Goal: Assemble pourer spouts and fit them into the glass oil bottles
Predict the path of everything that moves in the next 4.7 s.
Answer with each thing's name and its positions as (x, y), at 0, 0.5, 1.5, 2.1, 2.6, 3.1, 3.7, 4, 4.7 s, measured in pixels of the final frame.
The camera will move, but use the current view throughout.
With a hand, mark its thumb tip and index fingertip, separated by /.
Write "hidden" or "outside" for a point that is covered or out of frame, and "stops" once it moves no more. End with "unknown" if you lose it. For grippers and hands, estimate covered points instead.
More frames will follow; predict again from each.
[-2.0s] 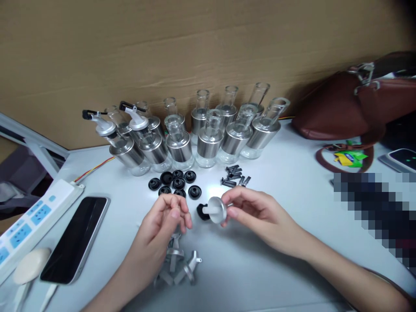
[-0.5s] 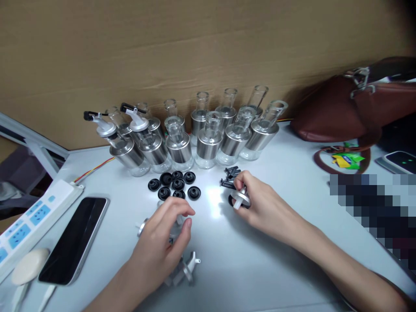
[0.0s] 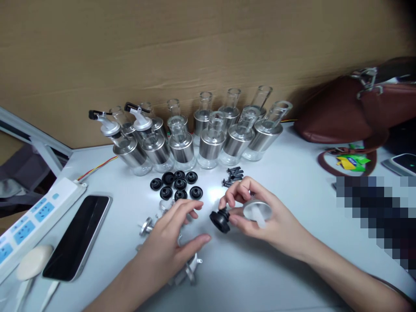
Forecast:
silver pourer spout: (257, 211) (248, 226) (244, 217) (224, 222) (226, 225) (226, 231) (225, 234) (223, 237) (217, 223)
black ribbed stopper: (220, 220) (205, 222) (207, 226) (210, 227) (211, 229) (214, 233) (214, 238) (213, 241) (213, 235)
left hand: (201, 229)/(205, 209) (199, 231)/(199, 234) (198, 230)/(201, 224) (205, 235)/(205, 228) (211, 239)/(208, 232) (213, 241)/(210, 237) (216, 247)/(210, 246) (215, 251)/(210, 247) (211, 250)/(209, 237)
right hand: (229, 215)/(248, 203) (220, 234)/(240, 215) (225, 233)/(236, 209) (213, 238)/(218, 215) (219, 252)/(213, 213) (218, 258)/(207, 222) (217, 261)/(203, 227) (210, 264)/(202, 232) (219, 241)/(209, 218)

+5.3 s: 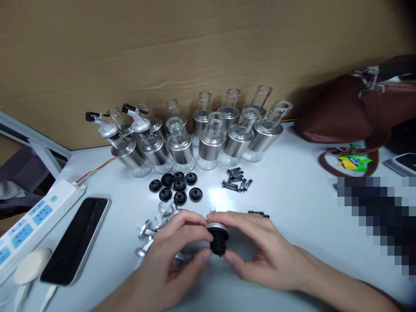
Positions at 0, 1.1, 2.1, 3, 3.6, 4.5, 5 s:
silver pourer spout: (217, 226) (212, 236) (211, 239) (212, 231) (209, 229) (213, 227) (218, 231)
black ribbed stopper: (218, 242) (214, 250) (213, 254) (213, 247) (211, 245) (211, 243) (215, 250)
black spout lever: hidden hidden hidden hidden hidden (245, 175) (220, 210)
left hand: (205, 248)/(214, 244) (196, 264)/(195, 255) (196, 270)/(194, 257) (197, 250)/(204, 246) (206, 245)/(217, 229) (207, 243)/(220, 225) (205, 244)/(223, 235)
right hand: (225, 247)/(205, 222) (226, 264)/(200, 241) (226, 268)/(205, 251) (217, 265)/(211, 241) (225, 239)/(221, 227) (245, 173)/(241, 176) (224, 209)/(223, 212)

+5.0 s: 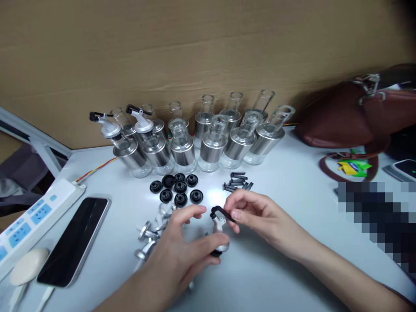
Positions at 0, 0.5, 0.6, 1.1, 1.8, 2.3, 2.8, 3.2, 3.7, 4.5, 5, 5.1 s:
silver pourer spout: (220, 234) (223, 237) (223, 238) (218, 238) (232, 249) (236, 268) (243, 240) (284, 205) hidden (256, 180) (260, 192) (260, 196)
black ribbed stopper: (216, 253) (219, 256) (220, 258) (217, 257) (233, 270) (247, 285) (277, 277) (309, 268) (367, 251) (248, 197) (247, 210) (248, 215)
black spout lever: (222, 212) (226, 217) (225, 218) (217, 219) (226, 222) (225, 246) (240, 226) (299, 191) hidden (267, 161) (272, 171) (274, 175)
glass oil bottle with steel sleeve: (183, 150) (183, 150) (183, 150) (183, 150) (183, 150) (183, 150) (183, 150) (184, 151) (218, 212) (230, 258) (231, 251) (232, 252)
left hand: (206, 247)/(224, 238) (216, 255)/(227, 243) (216, 256)/(226, 243) (211, 253)/(224, 241) (218, 266)/(228, 252) (206, 249)/(218, 239) (182, 198)/(174, 171) (181, 140)/(178, 119) unknown
right hand: (226, 212)/(225, 215) (227, 218)/(229, 220) (227, 224)/(229, 222) (221, 232)/(221, 231) (233, 229)/(217, 246) (228, 229)/(226, 275) (237, 249)/(229, 241) (258, 212)/(257, 197) (346, 247)/(381, 226) (239, 216)/(245, 174) (243, 222)/(251, 193) (245, 224)/(252, 199)

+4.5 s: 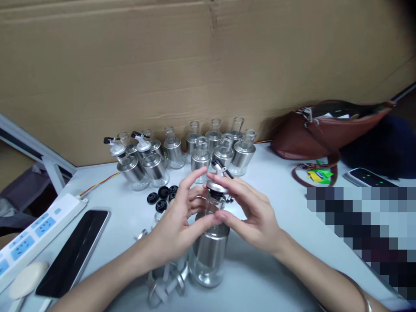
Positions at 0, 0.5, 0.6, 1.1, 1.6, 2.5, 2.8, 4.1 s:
silver pourer spout: (218, 180) (220, 187) (219, 190) (221, 202) (211, 194) (174, 143) (174, 143) (170, 142)
black ribbed stopper: (217, 194) (216, 203) (217, 206) hidden hidden hidden hidden hidden
black spout lever: (222, 167) (223, 173) (224, 175) (225, 187) (214, 180) (173, 134) (173, 133) (170, 134)
glass oil bottle with steel sleeve: (209, 244) (209, 236) (209, 236) (210, 239) (206, 229) (179, 166) stops
left hand: (220, 216)/(207, 170) (220, 226)/(217, 188) (220, 228)/(217, 191) (223, 232)/(223, 205) (215, 217)/(204, 199) (180, 155)/(168, 147) (179, 155)/(167, 146) (176, 222)/(179, 222)
right hand: (215, 210)/(212, 177) (218, 215)/(213, 188) (219, 216)/(213, 191) (224, 215)/(218, 205) (237, 212)/(232, 193) (239, 178)/(235, 169) (235, 178)/(231, 173) (234, 188)/(230, 177)

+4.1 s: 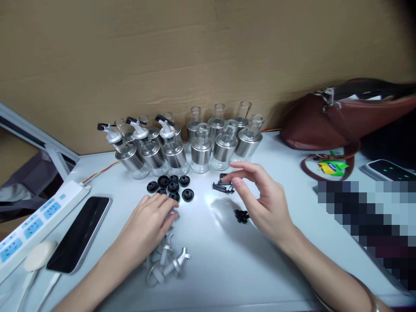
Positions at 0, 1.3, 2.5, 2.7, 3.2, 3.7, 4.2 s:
silver pourer spout: hidden (197, 216) (194, 215) (194, 214) (199, 218) (204, 224) (203, 227)
small black spout tip: hidden hidden (223, 211) (221, 209) (218, 209) (213, 209) (213, 216)
left hand: (173, 211)/(176, 211) (193, 227)/(203, 222) (191, 227)/(200, 223) (192, 228)/(200, 221) (191, 228)/(203, 223) (192, 233)/(200, 226) (189, 236)/(201, 229)
right hand: (233, 178)/(230, 167) (234, 192)/(232, 199) (226, 206)/(222, 213) (228, 205)/(217, 210) (216, 204)/(208, 207) (210, 213)/(212, 212) (210, 223)/(209, 218)

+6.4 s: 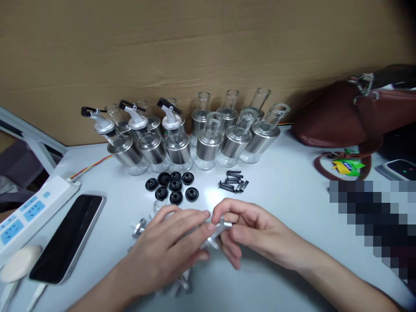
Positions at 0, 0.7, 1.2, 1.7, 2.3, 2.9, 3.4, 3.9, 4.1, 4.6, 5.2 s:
silver pourer spout: (216, 232) (217, 211) (218, 209) (217, 213) (214, 218) (216, 224) (212, 230) (210, 237) (214, 239) (212, 257) (212, 258)
small black spout tip: (233, 225) hidden hidden hidden hidden hidden hidden hidden hidden (218, 267) (220, 285)
black ribbed stopper: hidden hidden hidden (186, 213) (199, 218) (200, 226) (200, 232) (201, 242) (205, 248) (207, 240) (209, 237)
left hand: (202, 252)/(214, 227) (162, 186)/(167, 184) (161, 186)/(163, 185) (175, 206)/(175, 218) (192, 223)/(198, 210) (196, 233)/(201, 222) (201, 240)/(204, 234) (208, 257)/(209, 246) (215, 274)/(203, 244) (199, 254)/(209, 227) (204, 250)/(205, 223)
right hand: (232, 227)/(213, 225) (231, 211)/(221, 209) (231, 205)/(222, 206) (231, 211)/(224, 213) (224, 223)/(226, 227) (221, 224)/(218, 226) (216, 228)/(219, 237) (214, 233)/(212, 243) (211, 231)/(210, 235) (210, 238)/(201, 234) (216, 254)/(205, 229)

